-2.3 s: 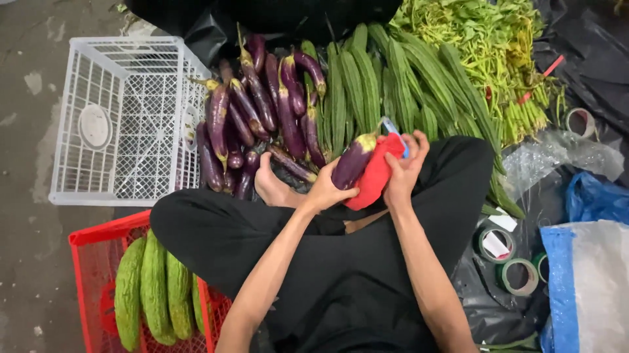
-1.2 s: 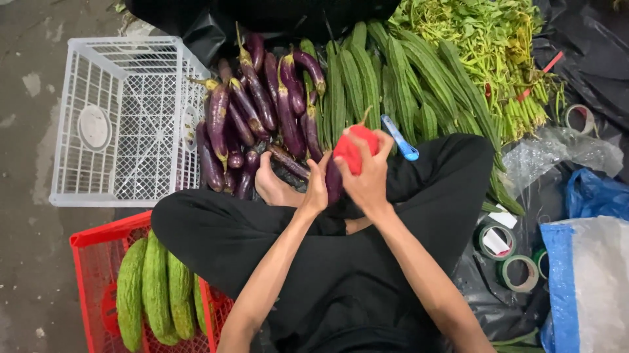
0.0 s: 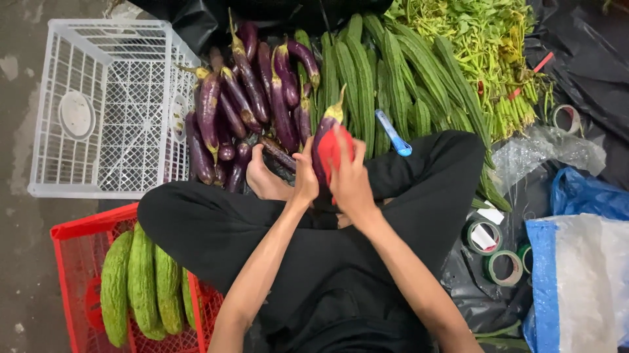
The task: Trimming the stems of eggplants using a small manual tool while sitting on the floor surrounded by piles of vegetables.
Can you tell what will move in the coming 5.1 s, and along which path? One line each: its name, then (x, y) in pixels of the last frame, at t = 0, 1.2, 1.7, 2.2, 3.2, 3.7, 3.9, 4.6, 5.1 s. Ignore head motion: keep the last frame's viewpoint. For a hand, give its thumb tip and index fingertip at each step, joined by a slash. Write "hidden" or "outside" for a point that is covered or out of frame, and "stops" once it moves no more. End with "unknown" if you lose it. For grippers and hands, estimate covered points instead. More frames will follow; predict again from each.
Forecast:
purple eggplant: (322, 147) (325, 160) (314, 177) (319, 179) (328, 156) (323, 158) (322, 156) (320, 171) (304, 148)
red cloth: (334, 152) (342, 120) (325, 167) (322, 149) (345, 179) (342, 178) (339, 170) (330, 145) (314, 174)
left hand: (295, 154)/(321, 130) (316, 153)/(327, 130) (305, 147)/(323, 138) (298, 144)/(323, 138) (328, 143)/(324, 129) (319, 140)/(313, 129) (317, 137)/(314, 126) (318, 139)/(319, 124) (297, 131)/(297, 114)
right hand: (330, 157)/(335, 125) (339, 114)/(339, 108) (314, 168)/(329, 155) (310, 151)/(317, 137) (338, 170)/(347, 147) (335, 171)/(345, 153) (333, 171)/(342, 151) (327, 133)/(329, 103) (313, 190)/(309, 162)

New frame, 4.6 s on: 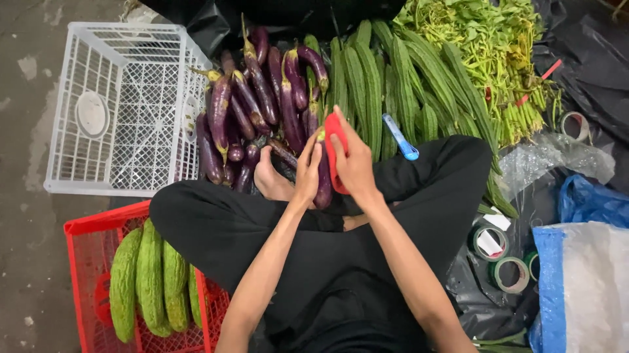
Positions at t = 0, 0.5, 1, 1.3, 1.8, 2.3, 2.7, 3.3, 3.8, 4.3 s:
purple eggplant: (323, 175) (308, 152) (318, 184) (315, 191) (303, 147) (317, 181) (313, 177) (303, 152) (321, 149) (318, 155)
red cloth: (334, 149) (317, 178) (322, 137) (313, 139) (314, 174) (321, 141) (324, 148) (326, 177) (347, 142) (335, 149)
left hand: (322, 144)/(324, 129) (302, 135)/(302, 118) (301, 143)/(319, 131) (301, 139)/(315, 128) (282, 132)/(288, 147) (302, 138)/(281, 146) (298, 140)/(311, 129) (278, 135)/(276, 147) (328, 147)/(329, 135) (305, 144)/(323, 130)
right hand: (332, 137)/(334, 108) (316, 193)/(313, 165) (323, 143)/(332, 109) (316, 146)/(320, 112) (316, 179)/(319, 145) (315, 137)/(321, 110) (325, 153)/(328, 131) (315, 177)/(330, 151) (343, 161)/(349, 140) (339, 162)/(337, 138)

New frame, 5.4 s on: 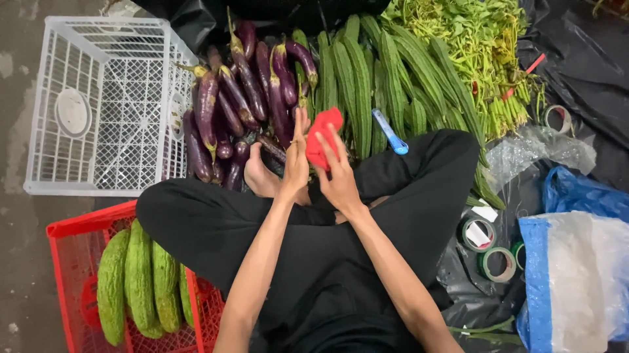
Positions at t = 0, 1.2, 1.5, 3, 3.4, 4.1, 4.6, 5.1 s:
purple eggplant: hidden hidden hidden (325, 150) (317, 145) hidden hidden (309, 138)
red cloth: (322, 137) (335, 142) (334, 142) (337, 152) (330, 137) (333, 132) (328, 131) (333, 152)
left hand: (301, 135)/(299, 108) (319, 145)/(324, 113) (317, 144)/(324, 111) (322, 145)/(325, 130) (323, 143)/(317, 125) (321, 144)/(323, 123) (316, 144)/(318, 123) (316, 146)/(302, 123)
right hand: (319, 161)/(318, 131) (326, 165)/(322, 146) (324, 164)/(322, 144) (344, 154)/(345, 138) (328, 160)/(325, 142) (339, 158)/(331, 135) (336, 161)/(322, 137) (349, 163)/(352, 155)

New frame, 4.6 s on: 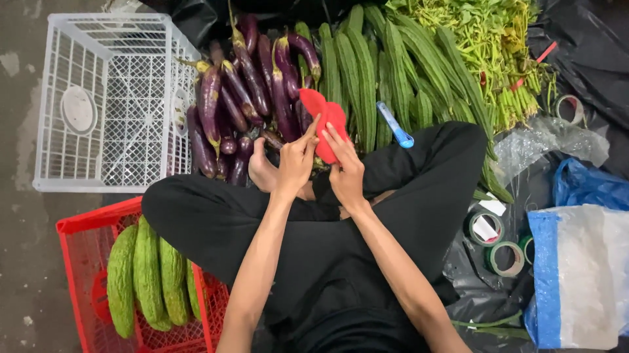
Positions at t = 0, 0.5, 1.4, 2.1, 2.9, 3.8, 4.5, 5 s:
purple eggplant: hidden (308, 132) (314, 152) (311, 147) (318, 149) (316, 150) (313, 149) (311, 148)
red cloth: (326, 125) (333, 146) (328, 173) stops
blue utility knife: (395, 126) (395, 126) (386, 130) (353, 149) (361, 151) (356, 151) stops
left hand: (316, 138)/(318, 117) (316, 140)/(302, 117) (308, 139)/(316, 120) (326, 149)/(319, 121) (335, 153)/(327, 136) (331, 160)/(323, 135) (330, 156)/(319, 139) (329, 149)/(321, 142)
right hand: (336, 155)/(322, 131) (350, 157)/(353, 149) (385, 137)/(391, 130) (353, 156)/(360, 142) (361, 152)/(364, 145) (358, 154)/(361, 146) stops

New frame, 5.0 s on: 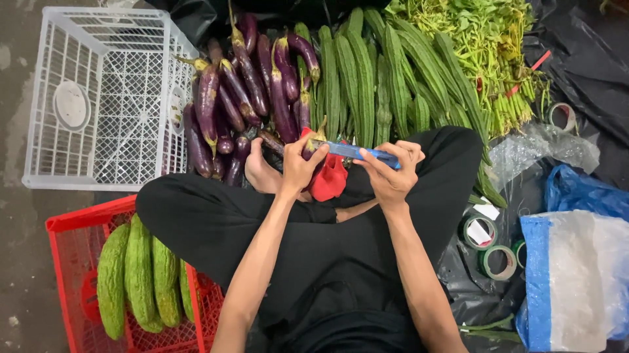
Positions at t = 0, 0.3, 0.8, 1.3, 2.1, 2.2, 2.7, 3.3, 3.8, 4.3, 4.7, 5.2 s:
blue utility knife: (357, 153) (355, 154) (356, 152) (360, 155) (360, 148) (356, 151) (356, 150) (356, 150) (376, 142) (358, 147) (354, 148) (353, 150)
left hand: (328, 150)/(321, 142) (328, 156)/(316, 136) (330, 154)/(323, 141) (332, 152)/(320, 141) (334, 167)/(320, 137) (336, 170)/(324, 142) (340, 169)/(322, 143) (340, 167)/(320, 145) (290, 154)/(318, 142) (289, 150)/(320, 140) (288, 146)/(316, 142) (332, 152)/(320, 142)
right hand: (358, 153)/(361, 147) (353, 157)/(360, 149) (356, 154)/(362, 147) (357, 155)/(362, 149) (366, 148)/(368, 145) (358, 149)/(362, 147) (362, 148)/(366, 145) (361, 148)/(364, 146) (380, 141)/(376, 142) (365, 146)/(367, 146) (356, 153)/(361, 144) (356, 152)/(360, 145)

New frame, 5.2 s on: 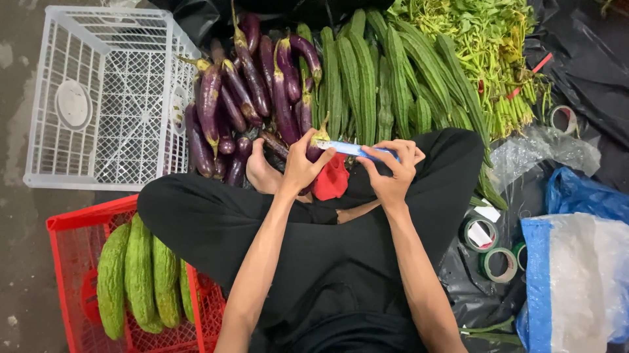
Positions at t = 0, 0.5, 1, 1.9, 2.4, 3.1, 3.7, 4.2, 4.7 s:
blue utility knife: (356, 150) (358, 151) (358, 149) (357, 152) (370, 148) (357, 154) (353, 153) (371, 149) (381, 127)
left hand: (334, 152)/(322, 142) (335, 151)/(319, 144) (337, 152)/(318, 135) (335, 152)/(324, 146) (296, 147)/(320, 137) (291, 144)/(320, 135) (288, 146)/(320, 138) (300, 142)/(320, 136) (289, 141)/(267, 140)
right hand: (358, 152)/(363, 145) (361, 149)/(365, 148) (359, 153)/(368, 142) (357, 154)/(365, 145) (375, 148)/(374, 150) (364, 154)/(368, 153) (361, 154)/(362, 153) (377, 148)/(372, 151) (386, 140)/(383, 132)

